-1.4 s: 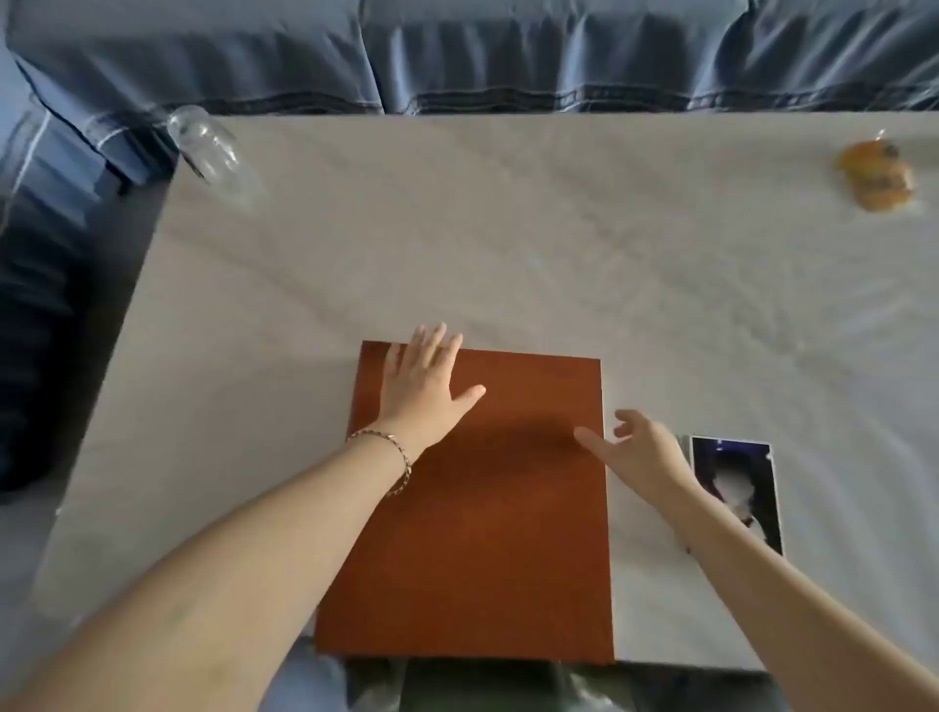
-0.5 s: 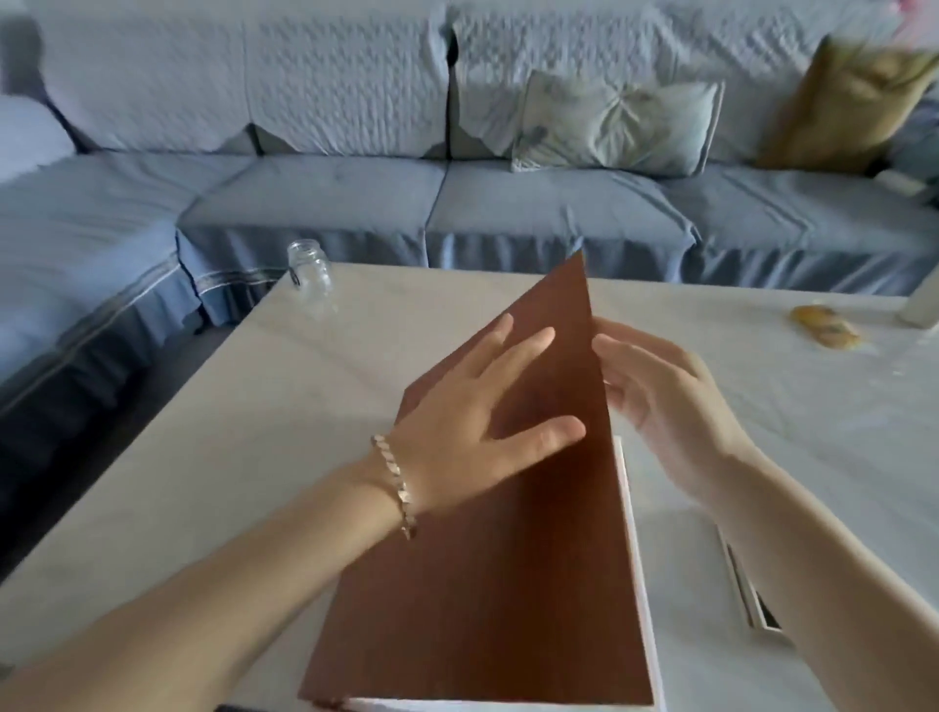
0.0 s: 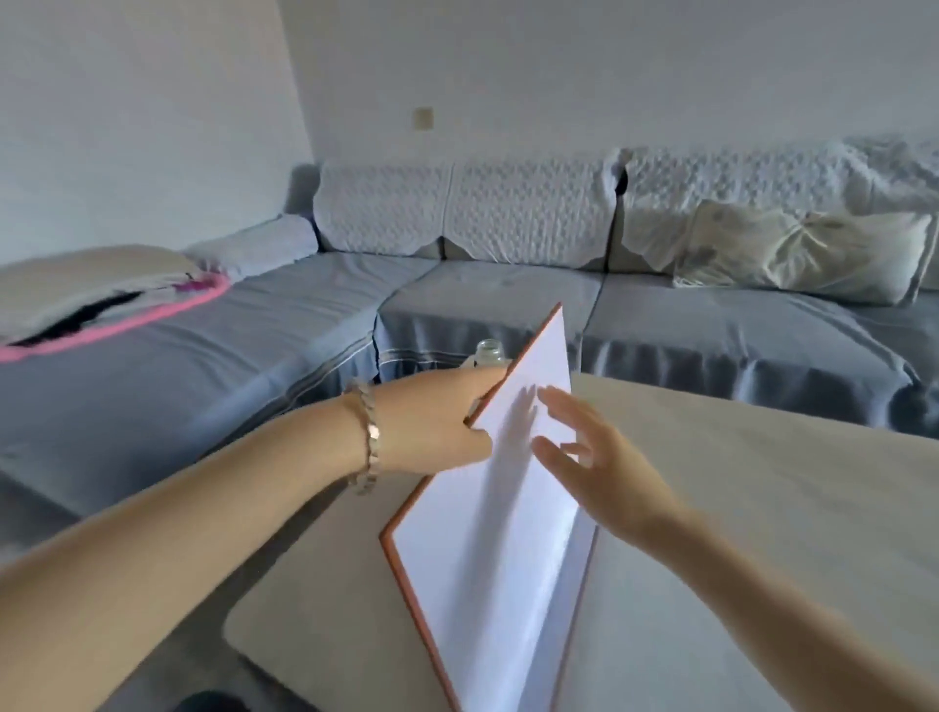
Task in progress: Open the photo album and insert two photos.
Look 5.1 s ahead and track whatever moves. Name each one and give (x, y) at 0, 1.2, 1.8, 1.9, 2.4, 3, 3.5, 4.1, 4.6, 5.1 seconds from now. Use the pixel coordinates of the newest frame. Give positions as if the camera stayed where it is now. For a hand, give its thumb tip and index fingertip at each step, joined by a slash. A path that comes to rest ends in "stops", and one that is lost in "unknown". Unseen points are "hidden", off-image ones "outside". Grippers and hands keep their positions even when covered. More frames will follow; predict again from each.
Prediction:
brown photo album: (496, 543) (539, 638) stops
dark portrait photo: outside outside outside outside (757, 609) (697, 607) (750, 636) (798, 658) stops
left hand: (503, 444)/(531, 398) (644, 702)/(618, 613) (686, 694)/(660, 633) (709, 700)/(676, 669) (740, 621)/(735, 616) (677, 603)/(658, 569) (698, 631)/(696, 623) (758, 662)/(735, 629) (748, 650)/(731, 598) outside
right hand: (534, 435)/(534, 380) outside outside outside outside/(821, 682) outside/(806, 663) (795, 708)/(806, 668) outside/(844, 681) outside outside

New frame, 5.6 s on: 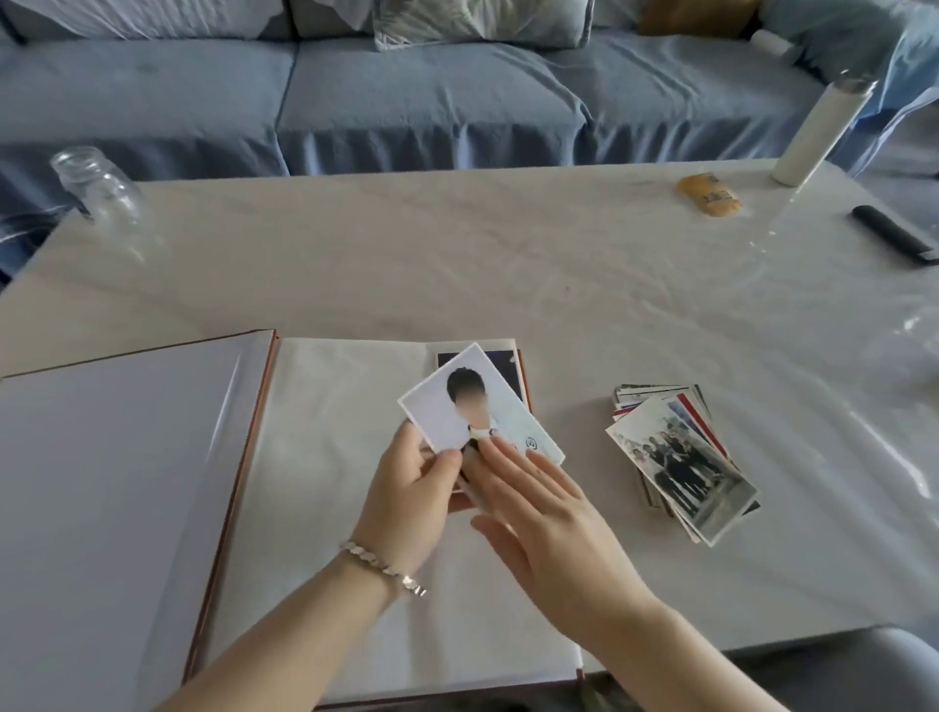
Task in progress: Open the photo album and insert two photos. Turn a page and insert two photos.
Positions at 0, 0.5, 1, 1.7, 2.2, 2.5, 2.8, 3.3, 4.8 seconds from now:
dark portrait photo: (491, 374) (491, 374) (491, 374) (491, 374) (491, 374) (491, 374) (491, 374) (454, 379) hidden
portrait photo with white blazer and tie: (480, 423) (355, 482) (391, 564) (392, 597) (470, 576) (503, 575) (504, 574) (475, 570) hidden
sepia group photo: (684, 467) (684, 467) (684, 467) (684, 467) (684, 467) (684, 467) (684, 467) (684, 467) (586, 458)
left hand: (452, 445)/(465, 428) (304, 478)/(272, 399) (353, 537)/(352, 454) (357, 576)/(351, 492) (439, 548)/(426, 464) (458, 537)/(444, 470) (477, 543)/(446, 485) (447, 471)/(419, 449) (569, 436)/(574, 455)
right hand: (478, 492)/(465, 458) (519, 497)/(528, 443) (521, 499)/(528, 448) (524, 504)/(531, 452) (524, 496)/(526, 448) (537, 492)/(527, 449) (550, 491)/(534, 462) (478, 471)/(475, 448) (595, 494)/(587, 474)

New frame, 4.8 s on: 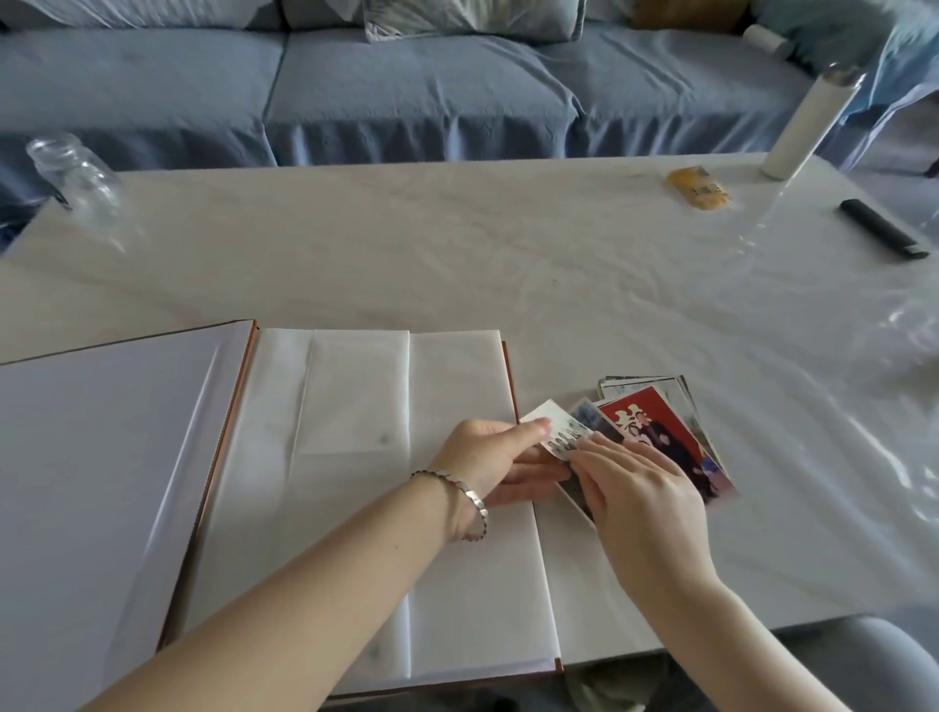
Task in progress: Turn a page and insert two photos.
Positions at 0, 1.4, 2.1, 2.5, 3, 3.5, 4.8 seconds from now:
sepia group photo: (572, 448) (432, 352) (434, 348) (418, 353) (409, 392) (383, 387) (321, 398)
left hand: (553, 424)/(558, 444) (353, 408)/(324, 357) (353, 407)/(330, 360) (347, 421)/(330, 360) (347, 412)/(337, 371) (343, 466)/(292, 442) (355, 473)/(289, 385)
right hand: (580, 483)/(571, 463) (460, 368)/(455, 365) (460, 368)/(456, 362) (449, 378)/(446, 374) (426, 415)/(430, 422) (431, 392)/(428, 425) (340, 407)/(363, 411)

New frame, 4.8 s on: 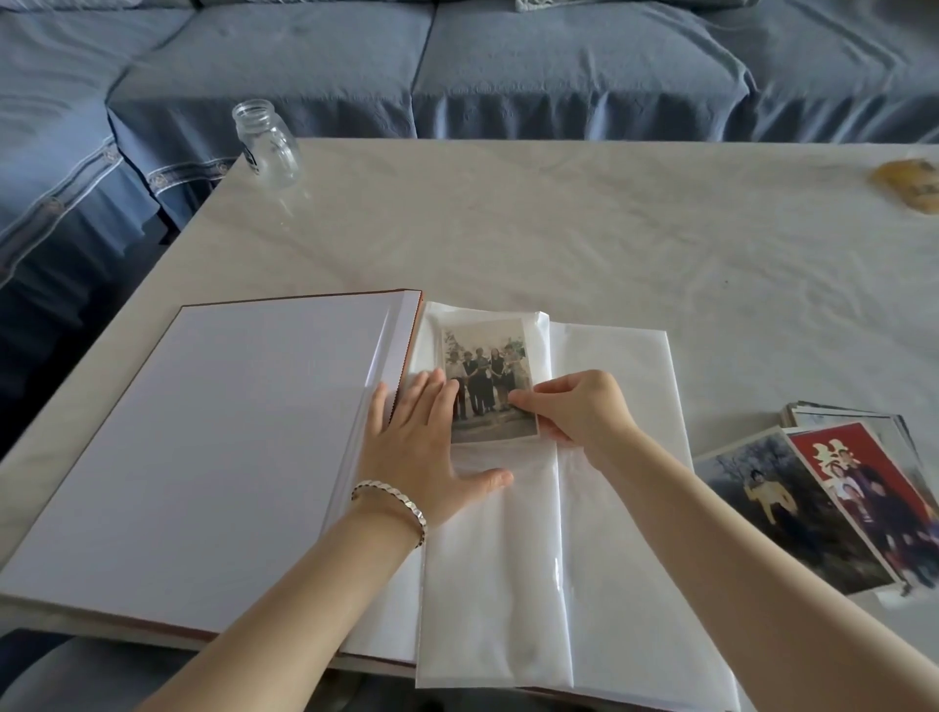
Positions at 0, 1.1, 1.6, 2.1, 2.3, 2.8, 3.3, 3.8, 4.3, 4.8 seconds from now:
photo of person in yellow jacket: (792, 511) (792, 511) (795, 508) (721, 484) (669, 480) (585, 556) (563, 581) (524, 572) (478, 573) (478, 574)
left hand: (518, 462)/(454, 362) (502, 459)/(472, 432) (550, 478)/(506, 407) (546, 506)/(513, 455) (530, 503)/(501, 508) (516, 491)/(504, 518) (518, 496)/(504, 517) (415, 445)/(448, 423) (418, 451)/(449, 428) (411, 454)/(447, 431)
right hand: (502, 392)/(523, 399) (619, 419)/(613, 406) (784, 474)/(801, 475) (747, 474)/(748, 474) (685, 480)/(702, 488) (609, 532)/(615, 571) (577, 556)/(574, 582) (553, 530)/(554, 542) (515, 531)/(515, 531) (508, 516)/(521, 550)

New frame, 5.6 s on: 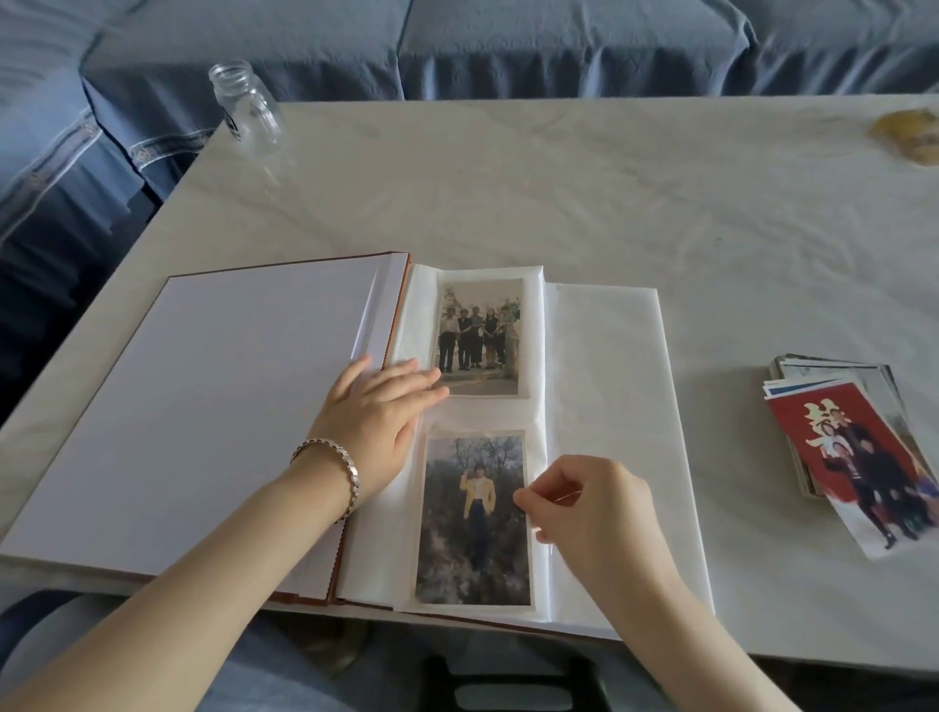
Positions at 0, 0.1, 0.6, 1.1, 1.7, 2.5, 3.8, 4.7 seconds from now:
photo of person in yellow jacket: (474, 518) (473, 518) (449, 520) (478, 523) stops
red family photo: (858, 465) (858, 465) (858, 465) (824, 435) (841, 460) (554, 380) (544, 339) (544, 350)
left hand: (401, 416)/(440, 394) (401, 417)/(439, 394) (405, 412)/(436, 396) (531, 404)/(503, 354) (522, 397)/(563, 364) (519, 353)/(515, 380) (486, 313)/(496, 306) (506, 303)/(524, 299)
right hand: (518, 487)/(526, 504) (518, 484)/(524, 505) (504, 495)/(511, 500) (753, 422)/(768, 398) (853, 429)/(841, 452) (562, 404)/(546, 392) (609, 425)/(616, 391) (611, 424)/(618, 390)

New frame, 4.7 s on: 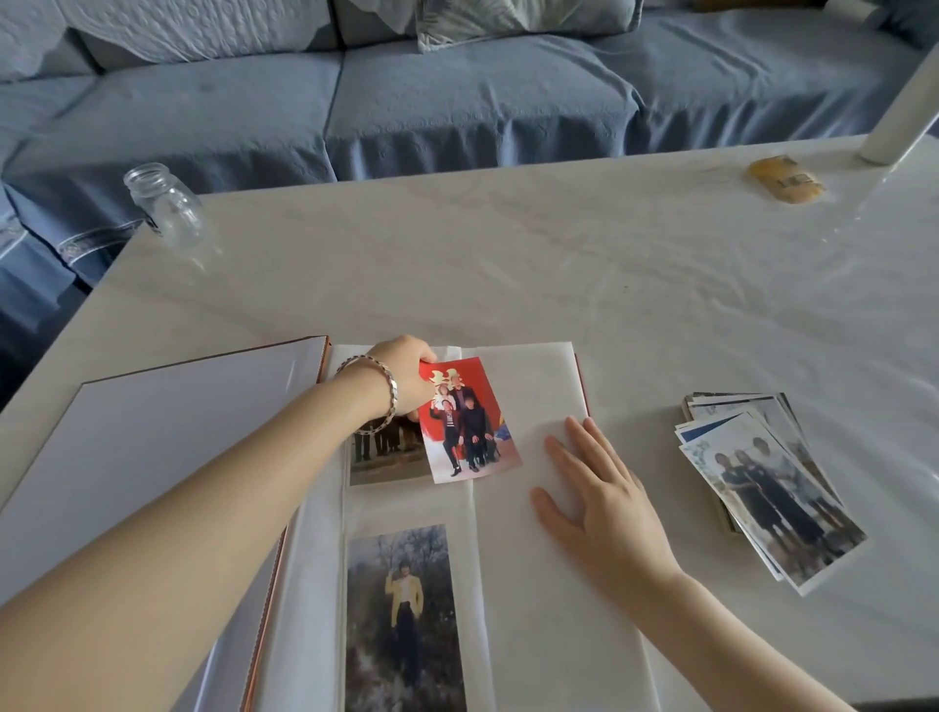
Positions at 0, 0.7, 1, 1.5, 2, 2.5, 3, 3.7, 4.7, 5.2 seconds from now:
red family photo: (465, 418) (494, 407) (497, 407) (541, 407) stops
white-bordered photo of standing group: (775, 499) (775, 499) (775, 499) (775, 499) (775, 499) (775, 499) (788, 489) (500, 496) (453, 561) (467, 600)
left hand: (425, 375)/(442, 369) (471, 376)/(452, 348) (464, 404)/(459, 393) (494, 423)/(503, 405) (505, 409)/(488, 394) (490, 404)/(497, 383) (480, 467)/(491, 442) (507, 465)/(514, 484) (446, 474)/(421, 514) (458, 543)/(433, 481)
right hand: (536, 486)/(545, 447) (557, 499)/(558, 464) (582, 526)/(579, 484) (584, 528)/(578, 492) (581, 529)/(576, 485) (611, 521)/(604, 496) (751, 487)/(748, 491) (491, 522)/(484, 493) (587, 575)/(573, 540) (589, 568)/(572, 534)

